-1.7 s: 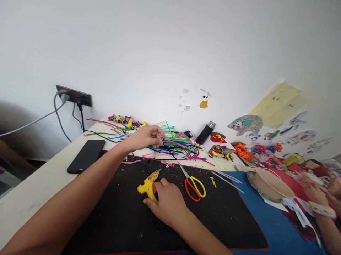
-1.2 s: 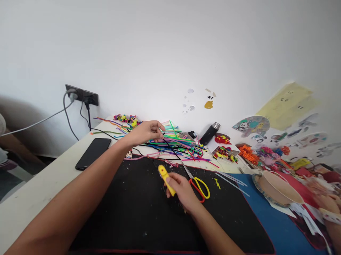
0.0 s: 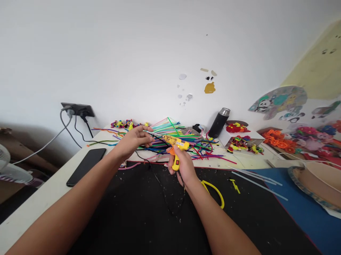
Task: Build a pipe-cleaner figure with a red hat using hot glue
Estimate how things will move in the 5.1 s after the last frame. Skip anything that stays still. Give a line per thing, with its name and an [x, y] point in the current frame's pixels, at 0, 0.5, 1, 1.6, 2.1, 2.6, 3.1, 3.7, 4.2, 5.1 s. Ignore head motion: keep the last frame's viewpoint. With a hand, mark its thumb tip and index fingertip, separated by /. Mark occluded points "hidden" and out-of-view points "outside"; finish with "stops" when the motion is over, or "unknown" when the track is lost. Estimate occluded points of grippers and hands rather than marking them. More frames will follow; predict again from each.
yellow hot glue gun: [177, 147] [176, 148] [177, 148] [176, 148] [175, 148] [175, 148] [175, 148] [175, 148] [170, 153] [166, 181]
black pipe cleaner: [159, 138] [158, 137] [158, 137] [158, 137] [158, 137] [158, 137] [157, 138] [158, 137] [160, 140] [170, 153]
left hand: [154, 140]/[152, 132] [156, 140]/[154, 132] [156, 140]/[155, 132] [156, 140]/[155, 132] [156, 140]/[154, 132] [156, 141]/[154, 132] [156, 140]/[155, 132] [156, 140]/[154, 132] [153, 135]/[152, 131] [159, 144]/[158, 139]
right hand: [176, 144]/[168, 151] [172, 147]/[166, 156] [171, 147]/[167, 158] [171, 147]/[167, 158] [170, 148]/[166, 159] [171, 147]/[167, 158] [169, 148]/[167, 159] [169, 147]/[167, 159] [166, 150]/[159, 160] [165, 170]/[167, 178]

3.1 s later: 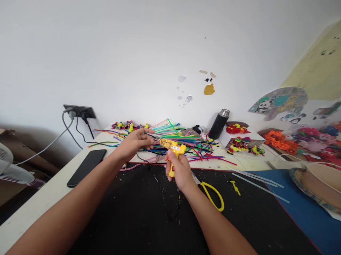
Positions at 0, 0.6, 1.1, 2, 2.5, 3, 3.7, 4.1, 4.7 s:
yellow hot glue gun: [174, 149] [175, 149] [169, 154] [163, 183] stops
black pipe cleaner: [157, 139] [157, 138] [160, 141] [169, 154] [165, 152] [164, 149] [157, 138] [155, 138] [157, 140]
left hand: [155, 141]/[154, 134] [155, 141]/[153, 133] [152, 137]/[151, 132] [158, 145]/[157, 140] [162, 149]/[160, 145] [163, 150]/[160, 147] [162, 154]/[160, 152] [161, 157]/[159, 155] [162, 156]/[163, 155]
right hand: [168, 149]/[166, 160] [168, 149]/[166, 160] [165, 151]/[159, 161] [164, 171]/[166, 179] [165, 154]/[166, 161] [168, 154]/[168, 159] [167, 153]/[166, 159] [164, 158]/[165, 162] [167, 157]/[168, 163]

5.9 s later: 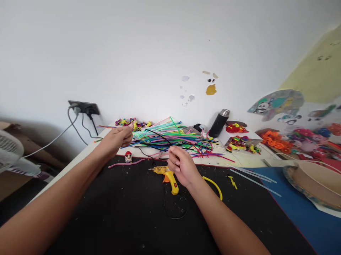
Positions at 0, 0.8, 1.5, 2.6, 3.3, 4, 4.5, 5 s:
black pipe cleaner: [159, 135] [165, 139] [166, 138] [170, 140] stops
small figure head with red hat: [128, 157] [128, 157] [140, 147] [163, 151] stops
left hand: [135, 125]/[122, 139] [131, 152]/[126, 156] [141, 144]/[138, 144] [164, 147]/[161, 146] stops
right hand: [170, 147]/[169, 153] [163, 157]/[162, 162] [162, 157]/[161, 162] [169, 152]/[167, 158] [169, 153]/[168, 159] [167, 153]/[167, 160] [166, 154]/[167, 160] [168, 151]/[168, 160]

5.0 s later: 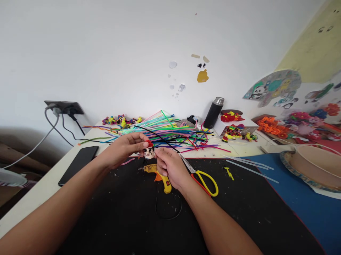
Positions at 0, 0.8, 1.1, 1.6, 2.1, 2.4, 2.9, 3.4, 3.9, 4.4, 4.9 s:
left hand: [150, 144]/[148, 143] [152, 145]/[149, 144] [151, 145]/[148, 144] [153, 146]/[149, 145] stops

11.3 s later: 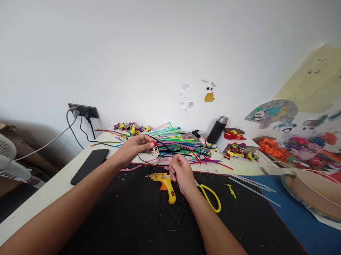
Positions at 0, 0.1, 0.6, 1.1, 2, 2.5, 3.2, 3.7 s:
small figure head with red hat: [155, 149] [154, 150] [155, 151] [156, 153] [155, 158] [156, 159] [157, 163] [156, 162]
left hand: [156, 144]/[152, 144] [156, 145]/[152, 144] [157, 146]/[153, 145] [158, 149]/[154, 147] [157, 154]/[154, 152] [159, 155]/[155, 153] [160, 160]/[157, 157] [158, 158]/[156, 155]
right hand: [169, 157]/[175, 164] [168, 157]/[174, 164] [168, 156]/[171, 163] [168, 156]/[164, 164] [162, 161]/[161, 164] [163, 161]/[162, 164] [162, 162]/[163, 165] [163, 161]/[166, 166]

